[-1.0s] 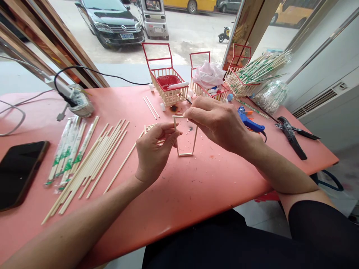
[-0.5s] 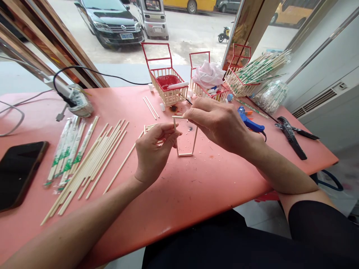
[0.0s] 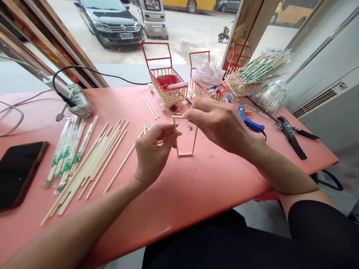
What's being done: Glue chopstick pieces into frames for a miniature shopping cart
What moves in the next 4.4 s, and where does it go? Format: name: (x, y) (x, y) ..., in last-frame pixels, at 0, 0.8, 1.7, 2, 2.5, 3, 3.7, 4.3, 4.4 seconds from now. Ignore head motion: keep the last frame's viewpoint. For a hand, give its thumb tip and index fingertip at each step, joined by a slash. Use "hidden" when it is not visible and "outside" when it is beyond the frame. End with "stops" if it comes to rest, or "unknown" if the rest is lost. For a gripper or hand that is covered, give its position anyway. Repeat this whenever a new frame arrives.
left hand: (178, 132)/(177, 128) (178, 133)/(177, 129) (178, 133)/(177, 129) (178, 133)/(177, 129) (178, 133)/(177, 129) (178, 133)/(177, 129) (179, 133)/(172, 117) (179, 133)/(174, 116) (179, 133)/(174, 115)

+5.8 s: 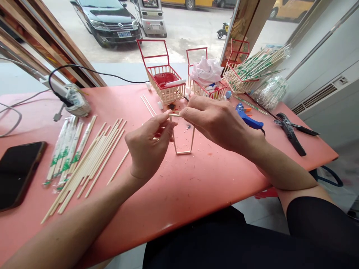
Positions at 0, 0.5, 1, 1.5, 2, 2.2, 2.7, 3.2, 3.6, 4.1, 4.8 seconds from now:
left hand: (172, 122)/(173, 114) (172, 122)/(175, 115) (172, 122)/(175, 114) (172, 123)/(176, 114) (173, 122)/(175, 113) (172, 122)/(175, 114) (172, 125)/(172, 116) (174, 128)/(177, 128) (174, 129)/(178, 131) stops

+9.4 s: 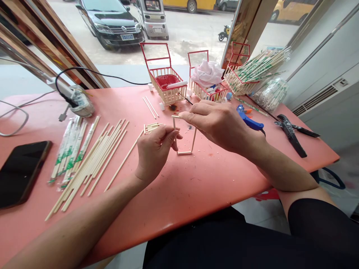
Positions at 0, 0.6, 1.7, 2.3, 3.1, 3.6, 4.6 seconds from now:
left hand: (176, 130)/(180, 134) (176, 130)/(180, 135) (176, 130)/(180, 136) (176, 131)/(180, 136) (176, 130)/(180, 136) (178, 129)/(174, 122) (174, 122)/(174, 123)

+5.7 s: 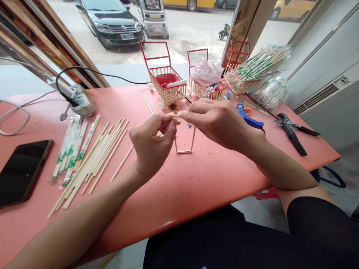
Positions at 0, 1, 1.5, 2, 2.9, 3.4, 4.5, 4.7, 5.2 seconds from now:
small wooden chopstick frame: (184, 134) (183, 133) (183, 133) (187, 121) (191, 152) (189, 157) (187, 153) (188, 146) (188, 143)
left hand: (174, 120)/(175, 122) (172, 119)/(172, 120) (173, 119)/(174, 120) (183, 124)/(181, 130) (178, 119)/(179, 122) (183, 133)/(185, 132) (180, 131)/(183, 133) (180, 126)/(181, 126) (183, 125)/(183, 126)
right hand: (187, 116)/(183, 121) (191, 112)/(191, 115) (193, 111)/(193, 115) (197, 102)/(201, 109) (195, 126)/(198, 133) (188, 131)/(190, 137) (238, 102)/(237, 107) (247, 116)/(245, 114) (243, 120)/(245, 115)

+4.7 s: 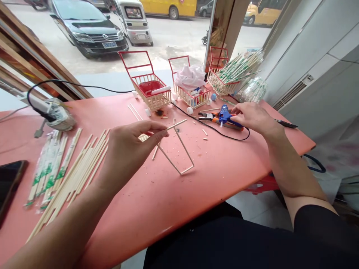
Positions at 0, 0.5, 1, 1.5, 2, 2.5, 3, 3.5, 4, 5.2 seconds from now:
blue hot glue gun: (225, 116) (226, 114) (246, 88) (227, 104) (225, 108) (224, 110) (226, 110) (223, 121) (230, 109) (233, 123)
left hand: (165, 131)/(167, 131) (167, 130)/(168, 130) (167, 132)/(171, 132) (171, 138)/(178, 139) stops
right hand: (231, 115)/(230, 113) (229, 119)/(230, 114) (244, 95)/(242, 108) (239, 109)/(228, 125) (237, 114)/(232, 130) (235, 119)/(234, 130) (235, 120)/(240, 131) (226, 135)/(226, 136) (231, 116)/(231, 109) (180, 147)/(175, 150)

